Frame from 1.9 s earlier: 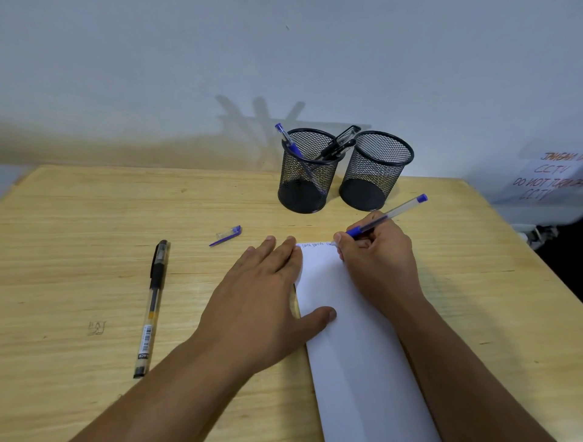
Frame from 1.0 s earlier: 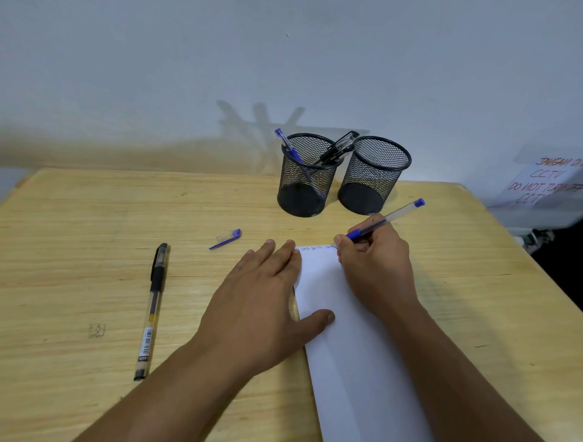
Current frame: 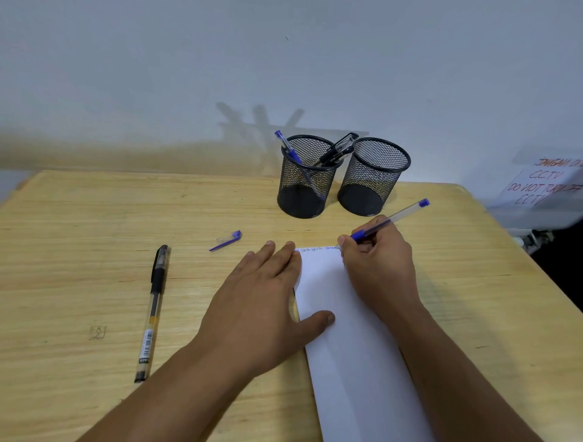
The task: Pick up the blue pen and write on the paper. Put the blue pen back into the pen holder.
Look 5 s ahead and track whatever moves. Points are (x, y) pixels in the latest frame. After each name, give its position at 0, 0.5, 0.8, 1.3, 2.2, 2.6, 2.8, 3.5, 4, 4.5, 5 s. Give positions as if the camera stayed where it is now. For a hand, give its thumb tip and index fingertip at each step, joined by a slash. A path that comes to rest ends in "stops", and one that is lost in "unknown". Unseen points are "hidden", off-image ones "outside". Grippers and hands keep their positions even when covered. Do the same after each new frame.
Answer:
blue pen with clear barrel: (385, 222) (422, 229) (424, 232) (434, 269) (472, 327) (486, 343) (498, 343) (499, 158) (426, 142) (394, 168) (393, 168)
clear pen cap with blue clip: (227, 241) (227, 241) hidden hidden (349, 296) (376, 294) (385, 299) (437, 177) (456, 131) (419, 151) (420, 156)
left hand: (334, 304)/(302, 230) (329, 305)/(301, 233) (275, 243)/(269, 213) (253, 232)/(258, 229) (326, 283)/(327, 276) (360, 290)/(357, 277) (369, 295)/(365, 284) (424, 209)/(375, 181) (410, 178)/(364, 171) (402, 178)/(369, 179) (304, 228)/(311, 222)
right hand: (343, 233)/(353, 236) (376, 222)/(376, 231) (380, 222)/(373, 233) (384, 262)/(374, 268) (397, 314)/(409, 309) (416, 319)/(426, 311) (426, 320)/(435, 320) (515, 186)/(496, 168) (445, 135)/(437, 134) (406, 154)/(409, 129) (359, 209)/(351, 196)

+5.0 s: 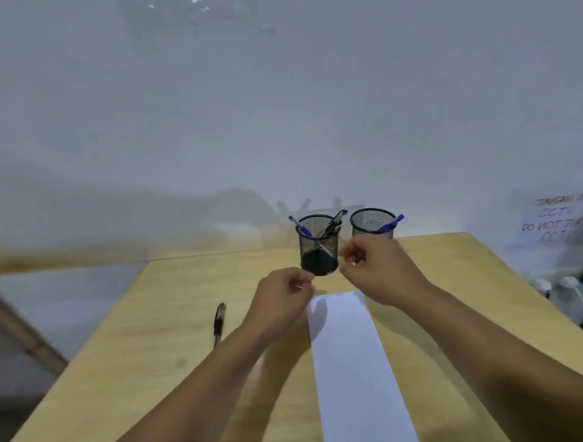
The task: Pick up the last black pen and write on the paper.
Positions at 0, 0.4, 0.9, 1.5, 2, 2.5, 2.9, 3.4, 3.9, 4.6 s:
black pen with clear barrel: (218, 337) (218, 337) (239, 345) (359, 343) (367, 334) (388, 346) (380, 328) (378, 264) (386, 274) (386, 274)
clear pen cap with black clip: (220, 312) (220, 312) (212, 332) (315, 341) (306, 324) (264, 311) (258, 310) stops
left hand: (309, 284)/(315, 279) (201, 307)/(228, 292) (209, 333)/(216, 328) (309, 341)/(314, 335) (297, 327)/(301, 318) (259, 319)/(265, 305) (319, 327)/(311, 294) (334, 344)/(310, 289) stops
right hand: (344, 266)/(337, 257) (231, 328)/(234, 323) (244, 347)/(232, 344) (321, 345)/(313, 344) (337, 331)/(322, 319) (370, 323)/(359, 308) (371, 318)/(360, 293) (353, 275)/(348, 276) (351, 282)/(356, 284) (350, 285)/(355, 290)

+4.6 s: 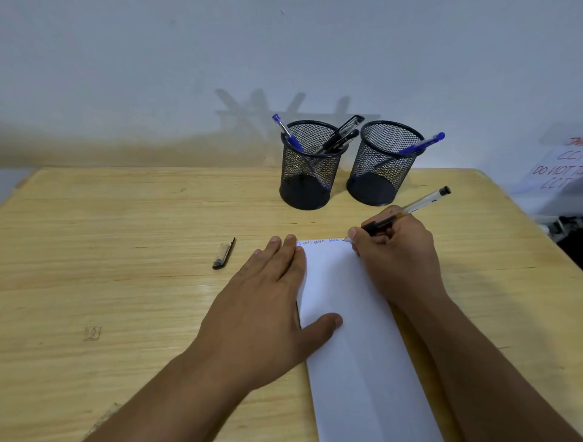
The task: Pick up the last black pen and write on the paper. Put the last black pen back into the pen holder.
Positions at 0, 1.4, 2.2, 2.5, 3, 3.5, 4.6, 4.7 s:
black pen with clear barrel: (399, 214) (402, 213) (403, 214) (403, 214) (427, 213) (432, 216) (446, 273) (439, 283)
clear pen cap with black clip: (223, 254) (223, 254) (223, 254) (223, 254) (223, 254) (223, 254) (297, 306) (309, 308)
left hand: (341, 310)/(305, 225) (343, 308)/(306, 225) (342, 307)/(306, 224) (343, 308)/(307, 224) (340, 305)/(303, 223) (335, 296)/(295, 215) (281, 316)/(284, 310) (293, 320)/(297, 316)
right hand: (354, 225)/(358, 232) (357, 226)/(364, 229) (359, 225)/(367, 229) (360, 227)/(370, 228) (378, 215)/(383, 219) (381, 217)/(382, 221) (355, 290)/(366, 282) (352, 301)/(365, 292)

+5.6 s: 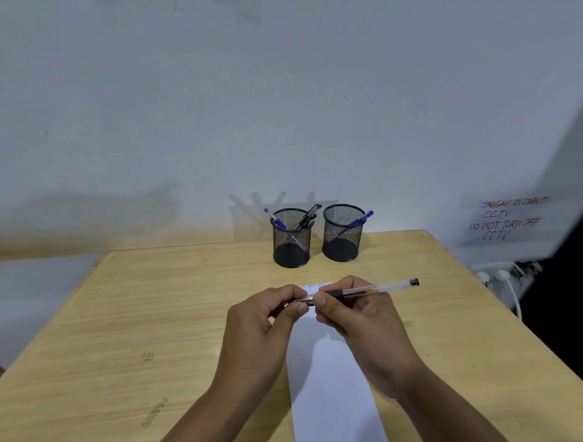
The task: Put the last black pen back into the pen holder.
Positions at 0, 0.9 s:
black pen with clear barrel: (361, 292) (350, 223)
left hand: (301, 304)/(310, 296) (368, 241)/(329, 235)
right hand: (313, 296)/(315, 298) (357, 208)/(368, 214)

